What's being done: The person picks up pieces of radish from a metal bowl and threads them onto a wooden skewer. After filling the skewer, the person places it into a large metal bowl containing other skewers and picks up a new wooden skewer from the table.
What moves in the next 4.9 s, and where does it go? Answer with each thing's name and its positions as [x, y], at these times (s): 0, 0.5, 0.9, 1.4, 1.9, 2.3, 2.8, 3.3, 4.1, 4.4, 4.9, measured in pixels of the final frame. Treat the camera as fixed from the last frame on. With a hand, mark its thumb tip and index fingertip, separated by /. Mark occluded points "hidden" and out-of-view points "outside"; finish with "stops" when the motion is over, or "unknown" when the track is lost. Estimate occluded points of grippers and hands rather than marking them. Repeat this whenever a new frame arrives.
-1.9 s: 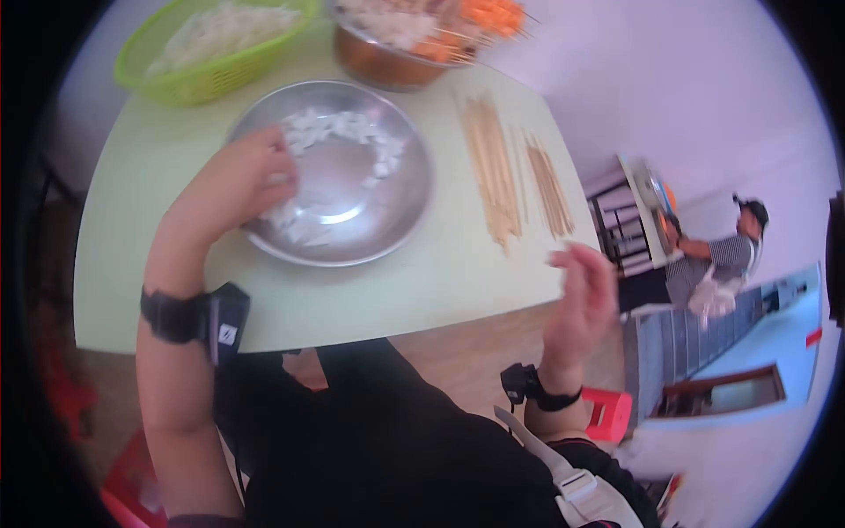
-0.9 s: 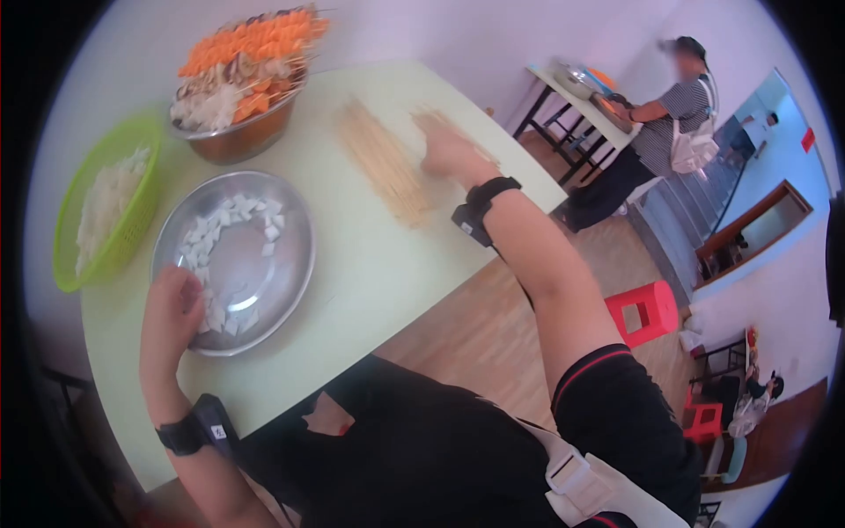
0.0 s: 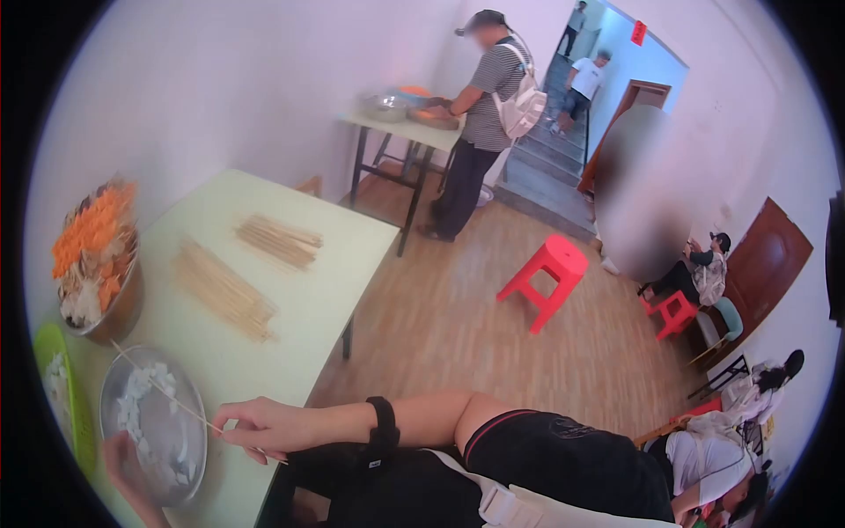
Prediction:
wooden skewer: [195, 414] [198, 467] [183, 463] [175, 460] [185, 460] [180, 454] [168, 448] [150, 438] [136, 432] [138, 430] [156, 404]
thin white radish piece: hidden hidden [123, 440] [120, 438] [127, 437] [128, 439] [140, 438] [118, 434] [159, 440] [162, 440] [208, 416]
left hand: [124, 444]/[121, 437] [116, 439]/[111, 432] [117, 443]/[112, 434] [116, 443]/[110, 434] [126, 445]/[119, 437] [126, 446]/[119, 438] [141, 447]/[134, 439] [117, 442]/[110, 435] [157, 450]/[149, 441] [163, 453]/[156, 443] [151, 457]/[140, 444]
right hand: [227, 435]/[221, 439] [228, 480]/[207, 472] [227, 477]/[208, 472] [221, 477]/[217, 477] [227, 473]/[222, 472] [217, 467]/[212, 470] [170, 442]/[173, 465] [204, 447]/[211, 464] [177, 446]/[180, 460] [179, 446]/[181, 459] [226, 418]/[228, 433]

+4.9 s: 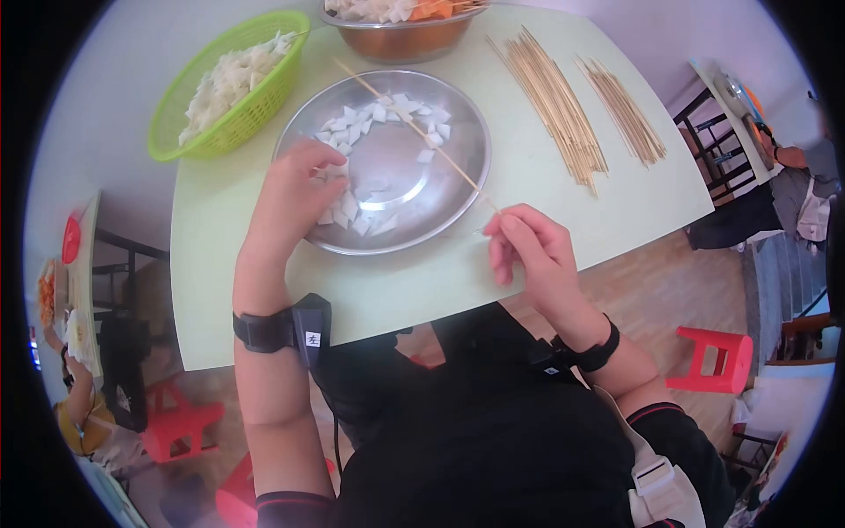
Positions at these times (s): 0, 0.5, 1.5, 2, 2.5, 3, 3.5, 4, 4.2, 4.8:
wooden skewer: [425, 139] [412, 150] [387, 173] [389, 174] [389, 174] [379, 178] [374, 189] [369, 184] [367, 186] [361, 165]
thin white radish piece: [486, 199] [482, 208] [476, 225] [476, 226] [475, 227] [466, 234] [453, 253] [450, 242] [443, 250] [434, 218]
white radish cube: hidden hidden [274, 118] [275, 116] [273, 115] [266, 111] [260, 107] [262, 111] [268, 109] [295, 115]
left hand: [341, 182]/[340, 160] [334, 182]/[338, 164] [275, 129]/[270, 118] [274, 130]/[269, 119] [274, 129]/[267, 118] [270, 128]/[259, 115] [262, 124]/[251, 113] [263, 128]/[253, 116] [267, 129]/[257, 117] [289, 132]/[279, 120]

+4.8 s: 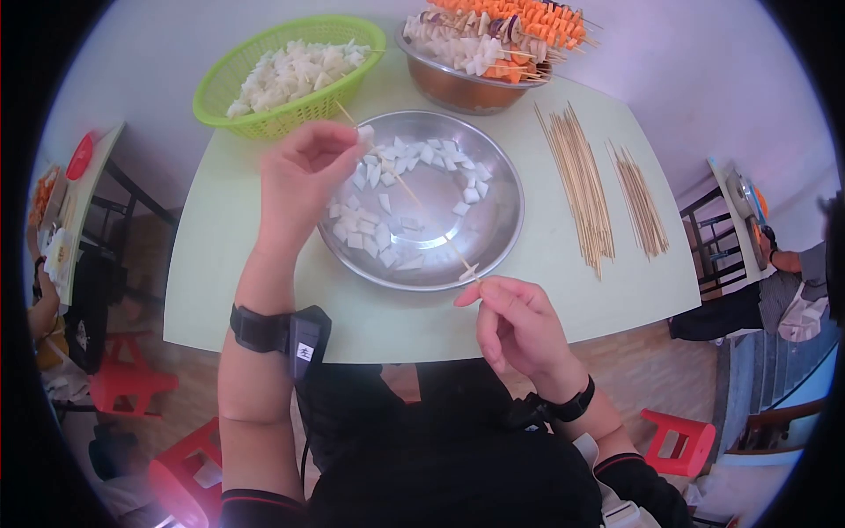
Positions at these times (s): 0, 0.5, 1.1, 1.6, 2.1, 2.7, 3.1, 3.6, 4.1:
wooden skewer: [417, 205] [408, 187] [424, 159] [428, 168] [428, 159] [497, 186] [480, 188] [464, 198] [433, 212]
thin white radish piece: [470, 272] [449, 259] [450, 230] [453, 232] [454, 232] [520, 267] [513, 276] [509, 287] [492, 292]
white radish cube: [366, 135] [392, 160] [440, 196] [442, 198] [448, 205] [519, 252] [506, 260] [501, 271] [481, 277]
left hand: [355, 149]/[348, 134] [384, 172]/[378, 154] [425, 215]/[424, 198] [430, 216]/[428, 200] [432, 223]/[433, 207] [394, 221]/[403, 205] [402, 229]/[403, 215] [399, 176]/[395, 169] [351, 127]/[351, 119]
right hand: [491, 287]/[456, 305] [459, 275]/[439, 282] [460, 246]/[430, 265] [472, 244]/[441, 264] [461, 246]/[433, 252] [525, 285]/[501, 289] [520, 292]/[495, 297] [516, 304]/[492, 308] [499, 308]/[482, 316]

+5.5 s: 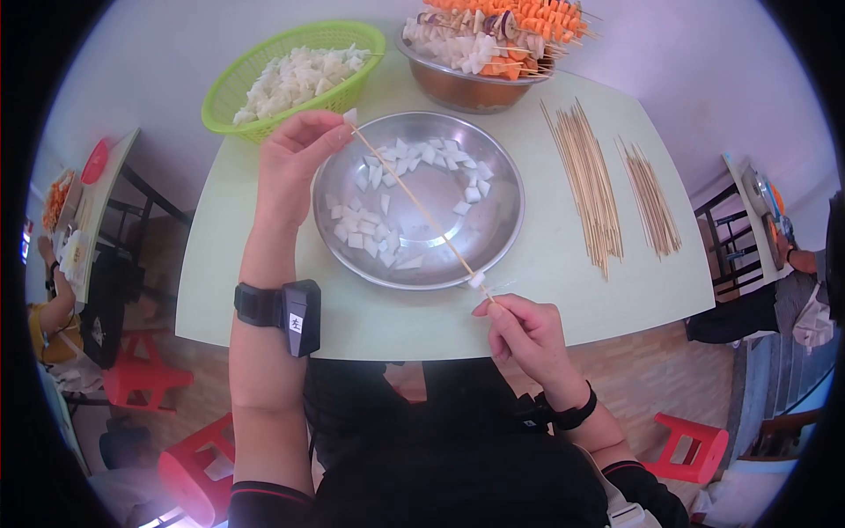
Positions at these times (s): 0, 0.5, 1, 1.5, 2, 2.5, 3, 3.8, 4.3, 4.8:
wooden skewer: [425, 215] [427, 214] [430, 217] [434, 221] [435, 213] [444, 199] [467, 192] [443, 174] [446, 172] [438, 171]
thin white radish piece: [486, 292] [488, 292] [488, 293] [495, 298] [497, 291] hidden hidden [474, 241] [484, 247] [491, 250]
white radish cube: [477, 280] [479, 279] [479, 282] [484, 286] [487, 278] [477, 267] [482, 240] [470, 234] [482, 242] [482, 252]
white radish chunk: [350, 117] [351, 116] [356, 114] [363, 118] [372, 123] [388, 148] [479, 227] [460, 203] [474, 229] [476, 239]
left hand: [343, 132]/[339, 120] [347, 132]/[341, 122] [350, 132]/[342, 119] [354, 137]/[351, 123] [361, 141]/[357, 127] [376, 157]/[376, 144] [405, 185]/[407, 173] [444, 217]/[446, 206] [405, 252]/[409, 237] [404, 261]/[406, 252]
right hand: [495, 309]/[478, 317] [498, 307]/[480, 319] [496, 311]/[488, 310] [505, 310]/[489, 315] [508, 301]/[494, 313] [496, 279]/[483, 287] [492, 258]/[475, 275] [484, 252]/[465, 268] [487, 258]/[471, 268] [485, 266]/[471, 270]

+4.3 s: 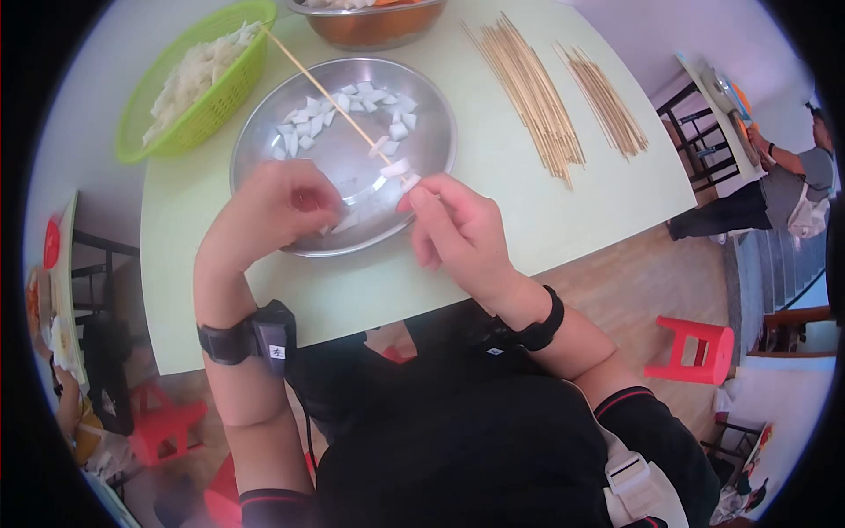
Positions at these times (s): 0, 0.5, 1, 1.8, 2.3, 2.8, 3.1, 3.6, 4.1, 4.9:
wooden skewer: [346, 115] [340, 116] [348, 90] [317, 114] [304, 160] [300, 152] [303, 162] [306, 161] [311, 152] [322, 154]
thin white radish piece: [412, 185] [421, 187] [430, 189] [412, 203] [401, 223] [392, 209] [400, 226] [402, 218] [403, 214] [398, 221]
white radish cube: [408, 180] [412, 191] [425, 184] [408, 200] [396, 220] [388, 206] [396, 223] [398, 215] [398, 211] [394, 217]
white radish chunk: [395, 168] [401, 178] [414, 173] [396, 189] [383, 212] [374, 198] [381, 214] stops
small white radish piece: hidden hidden hidden [229, 99] [208, 100] [210, 95] [207, 100] [212, 101] [222, 101] [265, 98]
left hand: [331, 215]/[331, 198] [336, 225]/[336, 214] [326, 222]/[336, 220] [232, 117]/[227, 106] [209, 117]/[205, 109] [212, 112]/[205, 105] [210, 118]/[200, 110] [209, 120]/[203, 112] [219, 121]/[213, 112] [252, 124]/[245, 110]
right hand: [418, 197]/[404, 213] [419, 207]/[406, 215] [436, 193]/[417, 214] [413, 213]/[401, 227] [404, 233]/[398, 244] [394, 219]/[388, 231] [404, 234]/[398, 250] [405, 228]/[395, 244] [414, 217]/[393, 243] [400, 227]/[386, 247]

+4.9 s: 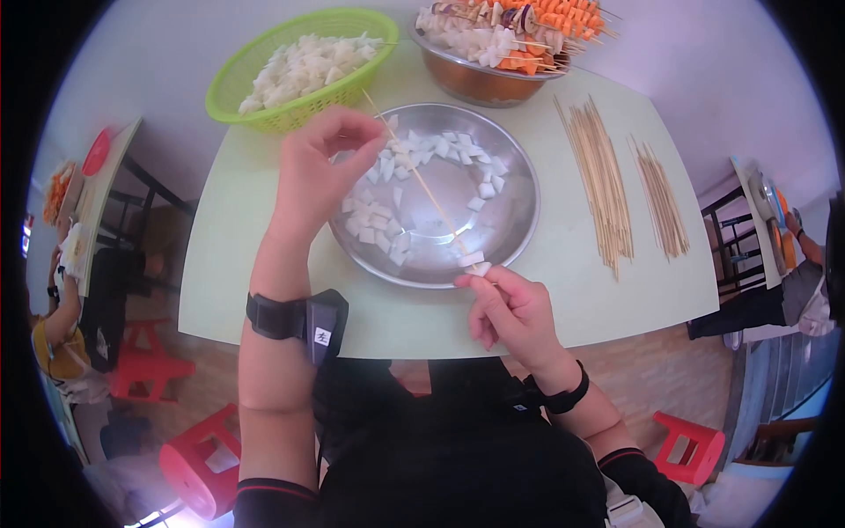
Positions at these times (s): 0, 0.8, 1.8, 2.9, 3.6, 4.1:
wooden skewer: [430, 194] [453, 184] [458, 172] [452, 172] [405, 196] [409, 196]
thin white radish piece: [481, 273] hidden hidden hidden [472, 288] [475, 286]
white radish cube: [478, 269] [495, 261] [496, 249] [495, 261] [468, 284] [472, 282]
white radish chunk: [471, 260] [492, 253] [490, 239] [491, 250] [463, 275] [465, 275]
small white radish piece: [392, 124] [458, 183] [474, 201] hidden hidden hidden
left hand: [374, 143]/[371, 127] [441, 200]/[443, 186] [459, 213]/[460, 200] [388, 181]/[388, 163] [319, 111]/[318, 99] [321, 110]/[319, 98]
right hand: [483, 279]/[463, 292] [498, 269]/[474, 286] [504, 257]/[478, 278] [494, 273]/[473, 288] [476, 297]/[460, 315] [481, 294]/[465, 315]

